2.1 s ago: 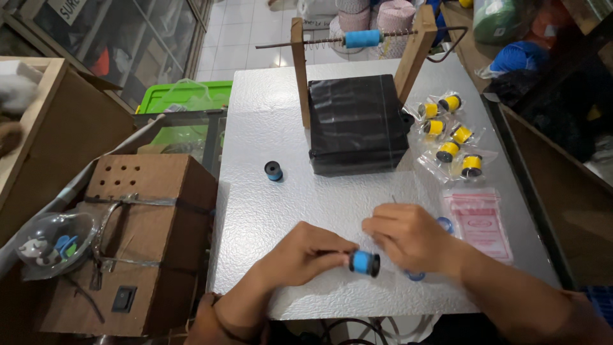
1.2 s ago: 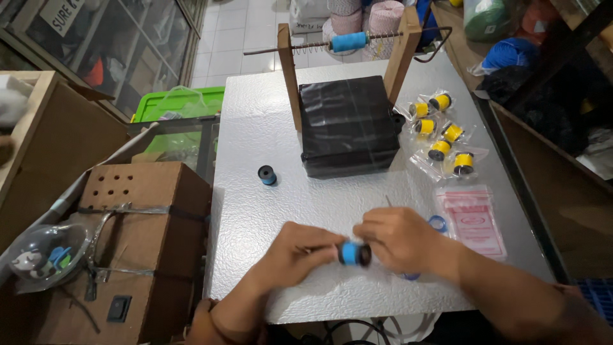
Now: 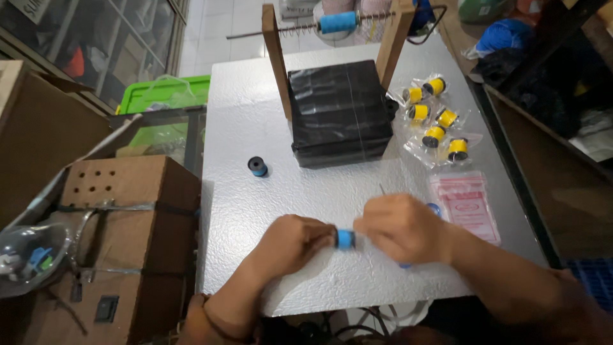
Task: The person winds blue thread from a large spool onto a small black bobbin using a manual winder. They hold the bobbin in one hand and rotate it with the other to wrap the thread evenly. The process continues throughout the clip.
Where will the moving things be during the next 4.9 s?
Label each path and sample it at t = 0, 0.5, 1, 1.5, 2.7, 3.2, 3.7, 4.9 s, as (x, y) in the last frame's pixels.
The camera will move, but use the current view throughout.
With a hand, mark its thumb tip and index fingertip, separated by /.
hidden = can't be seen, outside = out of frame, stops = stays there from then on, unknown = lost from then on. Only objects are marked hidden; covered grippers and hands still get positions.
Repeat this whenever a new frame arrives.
small black bobbin with blue thread: (344, 239) (356, 258) (351, 239) (342, 215) (344, 200) (352, 216) (357, 238) (355, 236)
left hand: (331, 241)/(339, 235) (344, 253)/(353, 243) (337, 241)/(345, 229) (326, 220)/(333, 207) (331, 206)/(335, 194) (339, 218)/(346, 210) (345, 236)/(356, 229) (344, 236)/(354, 226)
right hand: (361, 227)/(372, 241) (361, 212)/(359, 224) (362, 225)/(363, 233) (351, 230)/(360, 241) (362, 219)/(359, 226) (368, 217)/(361, 222) (364, 198)/(369, 211) (358, 208)/(354, 215)

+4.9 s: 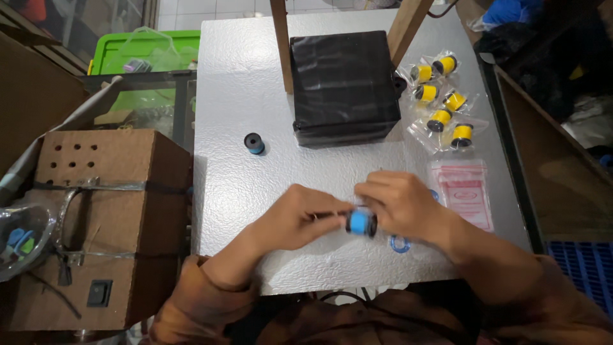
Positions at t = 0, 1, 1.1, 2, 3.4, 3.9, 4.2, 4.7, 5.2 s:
small black bobbin with blue thread: (360, 223) (337, 194) (346, 224) (357, 241) (344, 189) (338, 187) (351, 206) (344, 189) (336, 188)
left hand: (349, 223)/(359, 213) (325, 196)/(326, 193) (334, 224)/(338, 222) (346, 237)/(353, 231) (330, 193)/(335, 183) (323, 195)/(328, 184) (336, 208)/(343, 196) (329, 197)/(334, 179) (321, 195)/(326, 183)
right hand: (362, 193)/(357, 200) (352, 211)/(350, 218) (358, 201)/(355, 207) (364, 195)/(357, 199) (351, 213)/(353, 222) (355, 220)/(356, 229) (367, 205)/(365, 212) (359, 211)/(353, 216) (357, 210)/(356, 217)

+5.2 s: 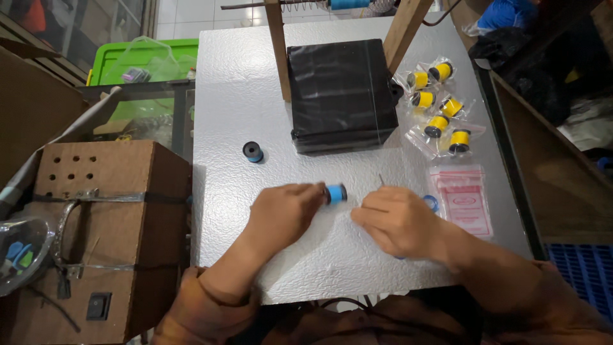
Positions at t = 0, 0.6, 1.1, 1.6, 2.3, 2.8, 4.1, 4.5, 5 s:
small black bobbin with blue thread: (335, 194) (362, 239) (349, 208) (339, 193) (351, 209) (342, 199) (348, 202) (342, 197) (348, 217)
left hand: (320, 201)/(325, 188) (350, 236)/(361, 225) (335, 214)/(341, 198) (327, 200)/(331, 187) (337, 216)/(342, 201) (329, 204)/(335, 192) (335, 208)/(338, 196) (328, 204)/(333, 191) (334, 222)/(340, 213)
right hand: (357, 216)/(355, 223) (366, 200)/(361, 204) (363, 215)/(367, 222) (354, 225)/(357, 233) (356, 218)/(361, 228) (354, 229)/(360, 239) (358, 228)/(359, 237) (356, 225)/(359, 234) (363, 221)/(357, 229)

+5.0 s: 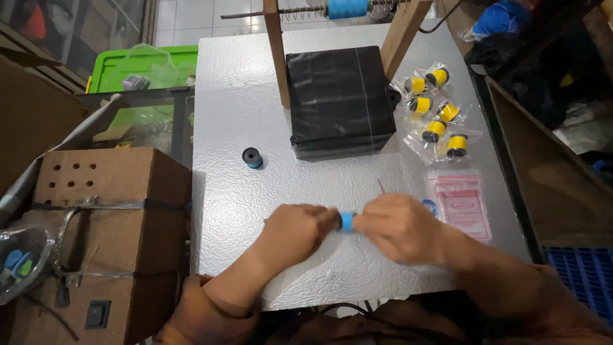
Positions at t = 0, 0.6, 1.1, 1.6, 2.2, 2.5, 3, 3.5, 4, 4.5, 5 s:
small black bobbin with blue thread: (346, 221) (361, 231) (350, 213) (343, 208) (359, 251) (344, 220) (353, 235) (356, 246) (350, 221) (346, 214) (339, 209)
left hand: (333, 226)/(338, 217) (344, 234)/(355, 223) (335, 219)/(339, 202) (330, 215)/(335, 204) (346, 250)/(350, 242) (330, 224)/(336, 217) (341, 236)/(340, 231) (343, 243)/(349, 238) (335, 226)/(340, 214) (331, 218)/(337, 207) (326, 215)/(329, 205)
right hand: (361, 225)/(355, 233) (364, 205)/(356, 211) (353, 229)/(359, 236) (354, 236)/(354, 243) (365, 210)/(361, 214) (360, 225)/(356, 231) (364, 218)/(358, 225) (363, 210)/(358, 217) (361, 225)/(364, 231) (355, 226)/(367, 240) (354, 236)/(362, 246)

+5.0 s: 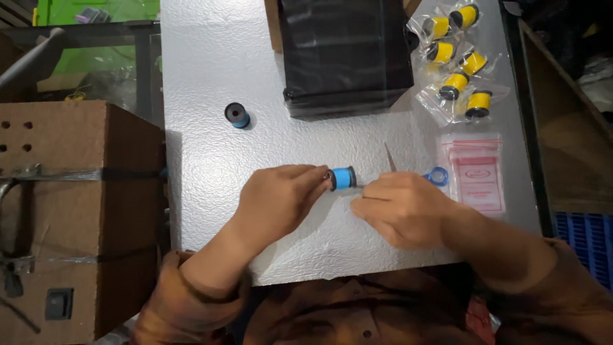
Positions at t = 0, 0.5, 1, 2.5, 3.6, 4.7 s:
small black bobbin with blue thread: (342, 178) (354, 203) (365, 225) (359, 213) (344, 188) (340, 172)
left hand: (327, 185)/(331, 172) (339, 206)/(345, 198) (350, 222)/(358, 215) (350, 216)/(351, 209) (328, 193)/(333, 185) (321, 181)/(328, 167)
right hand: (360, 209)/(367, 219) (371, 194)/(365, 199) (372, 184)/(364, 186) (372, 186)/(367, 191) (367, 205)/(361, 214) (358, 202)/(361, 214)

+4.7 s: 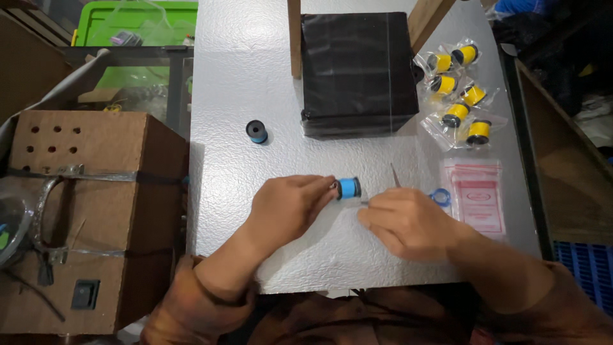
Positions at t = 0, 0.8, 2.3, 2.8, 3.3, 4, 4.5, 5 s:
small black bobbin with blue thread: (349, 188) (347, 188) (353, 192) (346, 213) (369, 246) (369, 239) (375, 236) (356, 195)
left hand: (332, 195)/(338, 183) (333, 196)/(336, 187) (337, 199)/(342, 189) (328, 214)/(335, 213) (359, 244)/(369, 236) (357, 237)/(362, 229) (360, 238)/(370, 226) (342, 202)/(347, 193)
right hand: (365, 217)/(367, 229) (363, 222)/(361, 231) (363, 221)/(364, 230) (377, 225)/(367, 225) (376, 196)/(369, 201) (381, 201)/(371, 207) (371, 210)/(365, 218) (369, 222)/(357, 229)

